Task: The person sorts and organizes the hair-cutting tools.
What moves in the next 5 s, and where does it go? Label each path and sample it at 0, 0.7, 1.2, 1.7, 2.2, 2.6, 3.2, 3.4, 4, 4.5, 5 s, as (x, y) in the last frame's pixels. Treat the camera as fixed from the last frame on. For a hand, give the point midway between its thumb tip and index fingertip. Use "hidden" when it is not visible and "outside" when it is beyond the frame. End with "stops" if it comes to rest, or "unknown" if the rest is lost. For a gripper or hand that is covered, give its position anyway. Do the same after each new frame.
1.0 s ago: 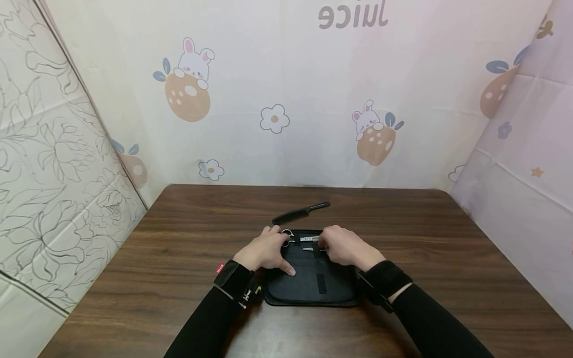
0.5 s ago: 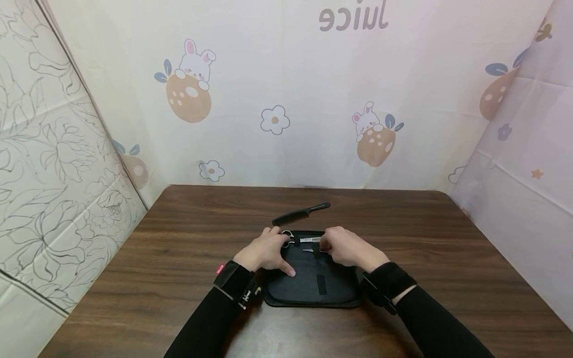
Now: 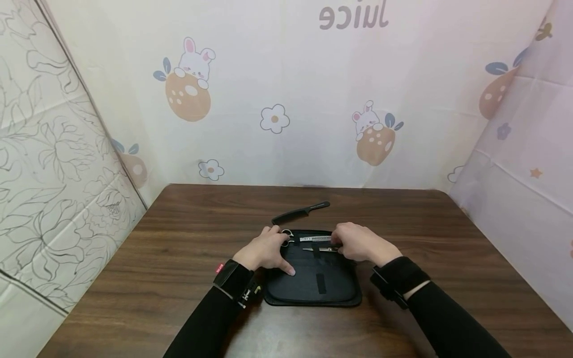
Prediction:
right hand: (345, 250) (346, 252) (342, 250) (340, 249) (338, 249) (336, 251) (334, 251) (334, 250) (331, 250) (337, 247) (341, 249)

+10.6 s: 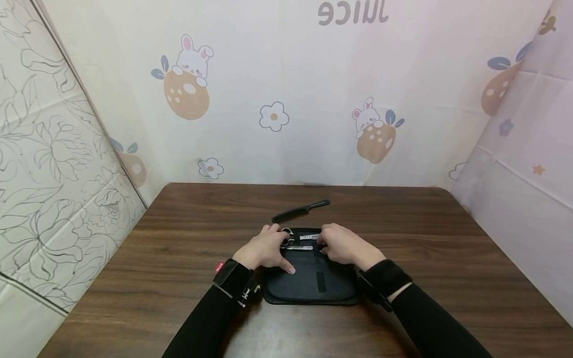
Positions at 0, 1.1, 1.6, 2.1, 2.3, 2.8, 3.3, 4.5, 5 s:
black handled comb: (301, 210) (301, 210) (301, 210) (301, 210) (301, 210) (301, 210) (302, 211) (303, 215) (313, 219)
right hand: (330, 249) (328, 250) (328, 250) (328, 246) (325, 240) (318, 228) (313, 217) (308, 220) (322, 222)

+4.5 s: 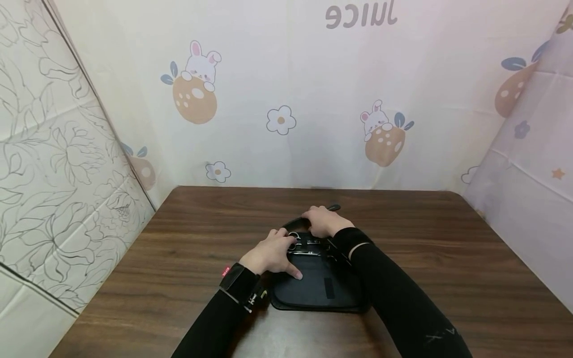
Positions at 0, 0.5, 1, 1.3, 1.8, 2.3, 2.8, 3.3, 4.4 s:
black handled comb: (310, 219) (320, 223) (327, 225) (329, 222) (327, 219) (324, 221) (323, 227) (321, 230) (316, 239)
left hand: (309, 260) (309, 260) (310, 260) (309, 260) (309, 259) (309, 259) (309, 259) (309, 259) (315, 236)
right hand: (315, 224) (329, 225) (335, 227) (336, 222) (334, 222) (331, 225) (330, 231) (330, 235) (326, 242)

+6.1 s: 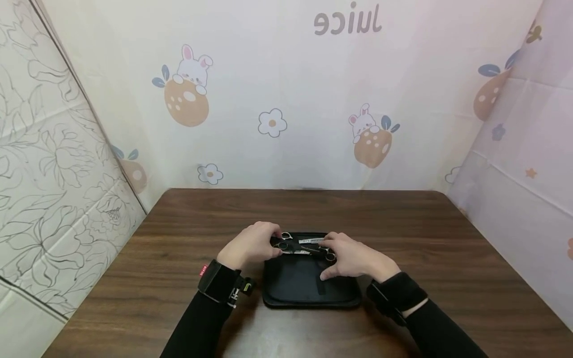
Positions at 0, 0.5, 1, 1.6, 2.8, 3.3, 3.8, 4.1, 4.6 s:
black handled comb: (287, 247) (280, 250) (279, 262) (272, 267) (279, 278) (282, 279) (286, 280) stops
left hand: (290, 247) (280, 252) (275, 259) (267, 265) (271, 280) (274, 283) (278, 283) stops

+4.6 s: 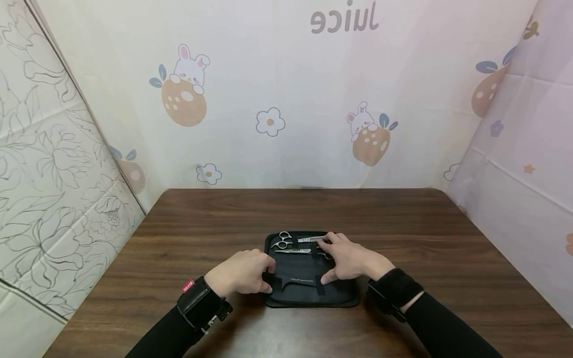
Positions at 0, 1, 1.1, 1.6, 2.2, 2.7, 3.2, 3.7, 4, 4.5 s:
black handled comb: (286, 280) (291, 281) (292, 281) (295, 282) (295, 283) (294, 282) (296, 283) (297, 283) (298, 283) (302, 283)

